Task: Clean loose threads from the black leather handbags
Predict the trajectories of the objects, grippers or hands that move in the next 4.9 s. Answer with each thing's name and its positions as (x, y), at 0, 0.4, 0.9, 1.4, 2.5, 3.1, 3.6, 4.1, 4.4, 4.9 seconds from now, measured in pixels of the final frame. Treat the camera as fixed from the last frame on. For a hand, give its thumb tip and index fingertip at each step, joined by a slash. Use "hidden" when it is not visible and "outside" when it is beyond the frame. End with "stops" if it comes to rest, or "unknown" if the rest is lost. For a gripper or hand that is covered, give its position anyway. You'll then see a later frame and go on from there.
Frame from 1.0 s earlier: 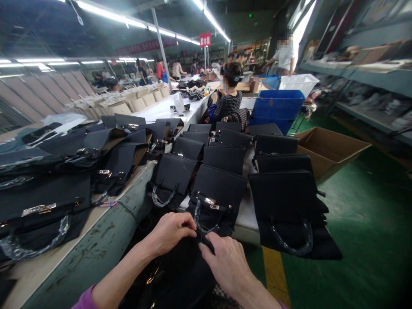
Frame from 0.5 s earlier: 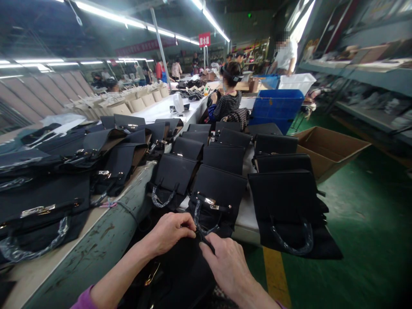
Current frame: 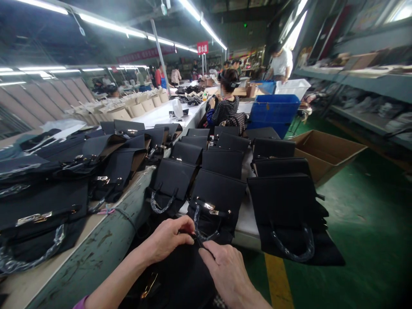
black leather handbag: (179, 280) (182, 272) (178, 279) (179, 278) (175, 288) (177, 276) (179, 271) (178, 277) (184, 275) (184, 272)
left hand: (192, 241)/(194, 236) (193, 242)/(197, 240) (189, 248)/(195, 240) (189, 249)/(190, 239) (137, 298)/outside (143, 291)/(147, 280) unknown
right hand: (205, 248)/(204, 259) (205, 249)/(203, 260) (204, 251)/(201, 260) (205, 251)/(202, 260) (203, 247)/(199, 240) (206, 247)/(200, 243) (210, 248)/(201, 246) (205, 254)/(195, 246) (205, 256)/(195, 253) (205, 256)/(195, 252)

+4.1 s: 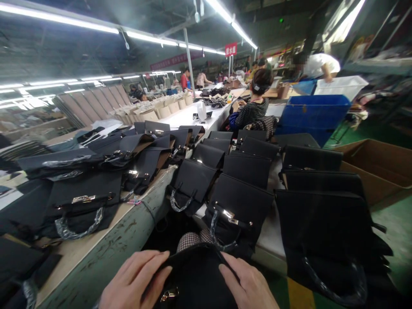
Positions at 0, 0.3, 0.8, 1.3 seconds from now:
left hand: (166, 275)/(167, 257) (194, 250)/(199, 245) (199, 243)/(201, 247) (203, 242)/(208, 241)

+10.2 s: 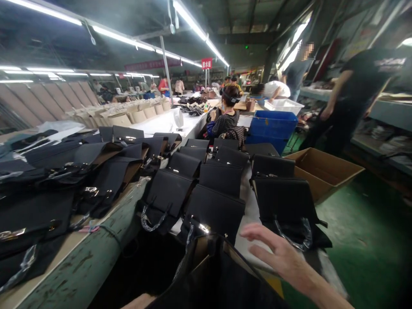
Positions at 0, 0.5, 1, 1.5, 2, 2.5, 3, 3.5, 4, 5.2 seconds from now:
black leather handbag: hidden (196, 267) (192, 263) (201, 265) (206, 271) (206, 271) (207, 273) (210, 267) stops
right hand: (250, 250)/(242, 239) (203, 252)/(202, 248) (198, 254)/(200, 243) (205, 245)/(205, 239) (208, 247)/(204, 234) (203, 246)/(202, 245) (207, 246)/(204, 247) (209, 229)/(208, 239) stops

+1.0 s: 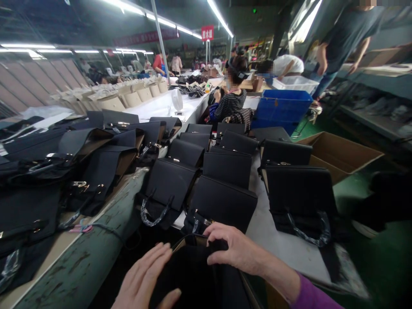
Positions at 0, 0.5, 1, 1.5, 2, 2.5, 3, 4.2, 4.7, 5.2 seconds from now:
black leather handbag: (200, 279) (211, 280) (218, 288) (218, 290) (220, 292) (222, 282) (222, 284) (222, 281) (228, 284) (227, 284)
left hand: (178, 281)/(180, 250) (200, 253)/(202, 253) (202, 258)/(204, 261) (202, 261)/(203, 264) (208, 255)/(213, 251) (205, 250)/(210, 255) (206, 245)/(207, 250) (207, 242)/(206, 247) (217, 241)/(220, 243) (218, 240)/(223, 241)
right hand: (207, 265)/(209, 252) (215, 253)/(214, 246) (219, 256)/(213, 241) (213, 256)/(211, 255) (217, 255)/(214, 258) (219, 234)/(217, 245) (217, 235)/(214, 249) (219, 236)/(218, 250) (235, 253)/(228, 245) (227, 252)/(225, 246)

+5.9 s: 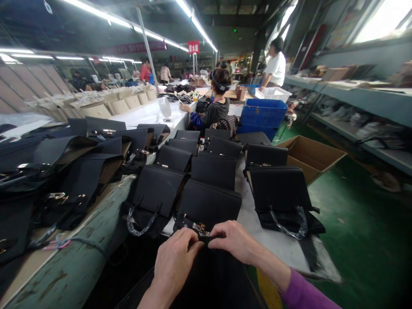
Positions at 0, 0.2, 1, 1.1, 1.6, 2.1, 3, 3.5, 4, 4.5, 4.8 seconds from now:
black leather handbag: (211, 280) (212, 279) (216, 280) (217, 280) (216, 282) (216, 281) (211, 279) (209, 280) (202, 279) stops
left hand: (198, 243)/(197, 244) (198, 240)/(197, 245) (200, 241)/(205, 244) (201, 243)/(205, 246) (199, 247)/(205, 248) (203, 244)/(210, 244) (200, 243)/(201, 248) (202, 241)/(197, 240) (190, 248)/(192, 240) (194, 240)/(197, 243) (194, 241)/(199, 241)
right hand: (210, 245)/(209, 245) (209, 244)/(205, 243) (211, 246)/(206, 243) (211, 245)/(206, 242) (213, 245)/(212, 239) (215, 245)/(213, 239) (210, 246)/(210, 243) (209, 246)/(207, 243) (206, 244)/(206, 244) (214, 249)/(206, 239) (218, 246)/(211, 246)

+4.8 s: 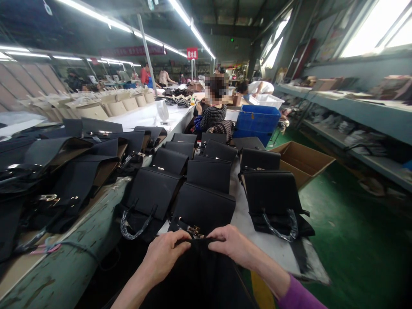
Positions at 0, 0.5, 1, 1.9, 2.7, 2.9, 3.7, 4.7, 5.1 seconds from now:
black leather handbag: (196, 278) (198, 280) (201, 281) outside outside outside outside (211, 308) outside
left hand: (188, 243)/(192, 243) (193, 245)/(195, 243) (201, 244)/(205, 244) (211, 251)/(215, 250) (192, 272)/(192, 277) (191, 271)/(189, 280) (212, 278)/(211, 287) (198, 263)/(199, 274) (194, 267)/(196, 271)
right hand: (211, 247)/(204, 248) (211, 246)/(205, 249) (211, 248)/(205, 250) outside/(251, 304) (252, 305)/(239, 288) (251, 302)/(237, 286) (249, 292)/(238, 289) (252, 290)/(240, 288) (248, 294)/outside

